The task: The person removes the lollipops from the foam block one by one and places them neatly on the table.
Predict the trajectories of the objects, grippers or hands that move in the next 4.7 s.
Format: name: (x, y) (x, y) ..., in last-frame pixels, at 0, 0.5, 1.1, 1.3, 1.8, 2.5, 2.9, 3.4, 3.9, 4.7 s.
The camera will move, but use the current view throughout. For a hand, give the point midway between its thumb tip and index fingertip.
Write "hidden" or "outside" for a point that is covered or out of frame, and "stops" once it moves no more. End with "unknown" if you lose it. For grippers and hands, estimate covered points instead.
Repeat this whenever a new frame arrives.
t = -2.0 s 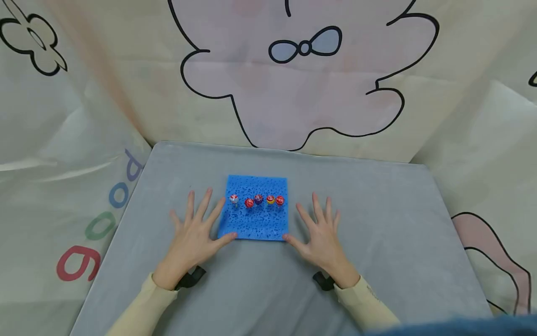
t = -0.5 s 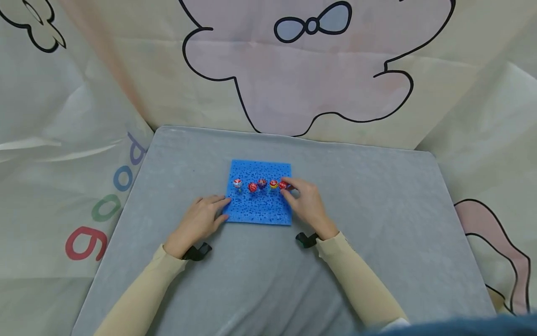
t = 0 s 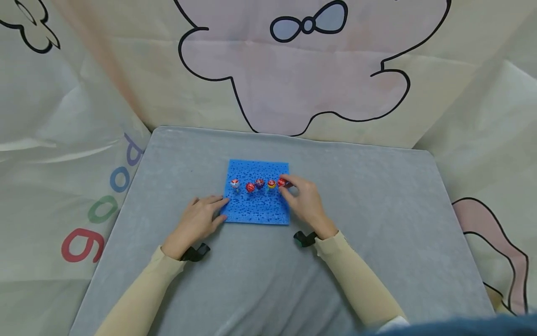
red lollipop: (282, 182) (298, 179) (300, 186) (300, 186) (300, 187) hidden hidden hidden hidden hidden
orange lollipop: (271, 185) (271, 185) (271, 185) (271, 185) (271, 185) (271, 185) (272, 185) (272, 186) (273, 185) (288, 175)
right hand: (283, 183) (299, 182) (298, 190) (298, 190) (298, 186) (276, 187) (273, 187) (273, 189) (274, 188) (289, 177)

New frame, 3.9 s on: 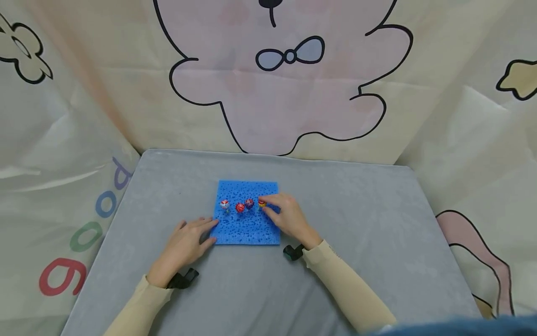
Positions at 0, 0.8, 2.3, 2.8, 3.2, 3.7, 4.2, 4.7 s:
orange lollipop: (262, 203) (276, 192) (299, 203) stops
right hand: (263, 205) (277, 194) (301, 205) (300, 209) (300, 209) (294, 200) (265, 200) (251, 206)

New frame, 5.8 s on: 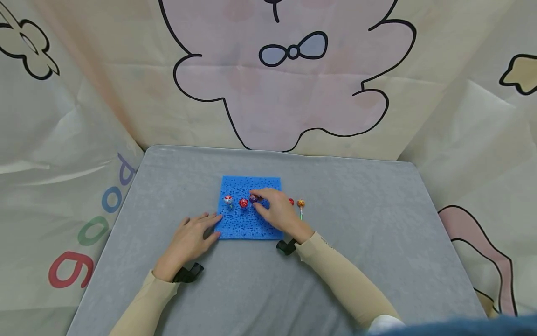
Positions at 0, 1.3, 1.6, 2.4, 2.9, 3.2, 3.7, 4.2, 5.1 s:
purple lollipop: (254, 198) (316, 191) (319, 196) (313, 200) stops
right hand: (254, 199) (317, 194) (320, 199) (316, 204) (316, 200) (309, 193) (280, 192) (254, 198) (244, 203)

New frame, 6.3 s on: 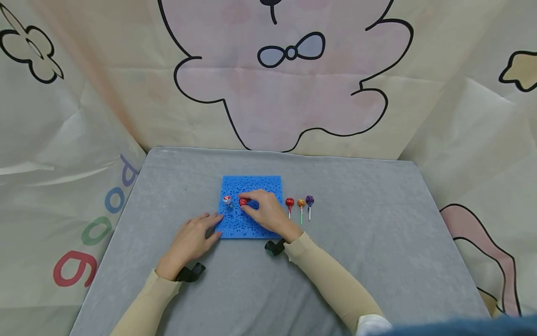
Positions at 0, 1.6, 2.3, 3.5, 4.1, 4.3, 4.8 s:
red lollipop: (243, 202) (273, 191) (310, 193) (324, 201) (323, 202) stops
right hand: (243, 203) (272, 192) (309, 194) (323, 205) (320, 194) (304, 191) (256, 198)

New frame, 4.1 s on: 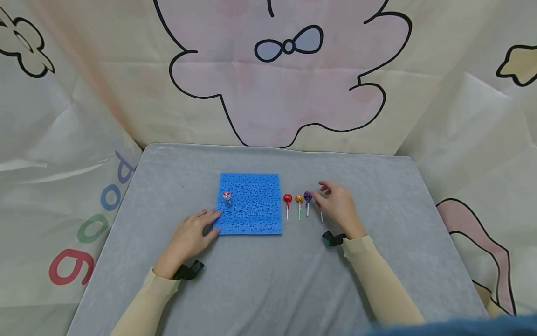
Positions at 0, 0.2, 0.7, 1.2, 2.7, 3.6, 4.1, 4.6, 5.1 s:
pale pink and white lollipop: (227, 196) (227, 196) (227, 196) (227, 196) (227, 195) (266, 181) (310, 185) (329, 192) (337, 197)
right hand: (318, 190) (302, 187) (254, 194) (231, 197) (228, 196) (267, 182) (311, 185) (330, 193) (339, 199)

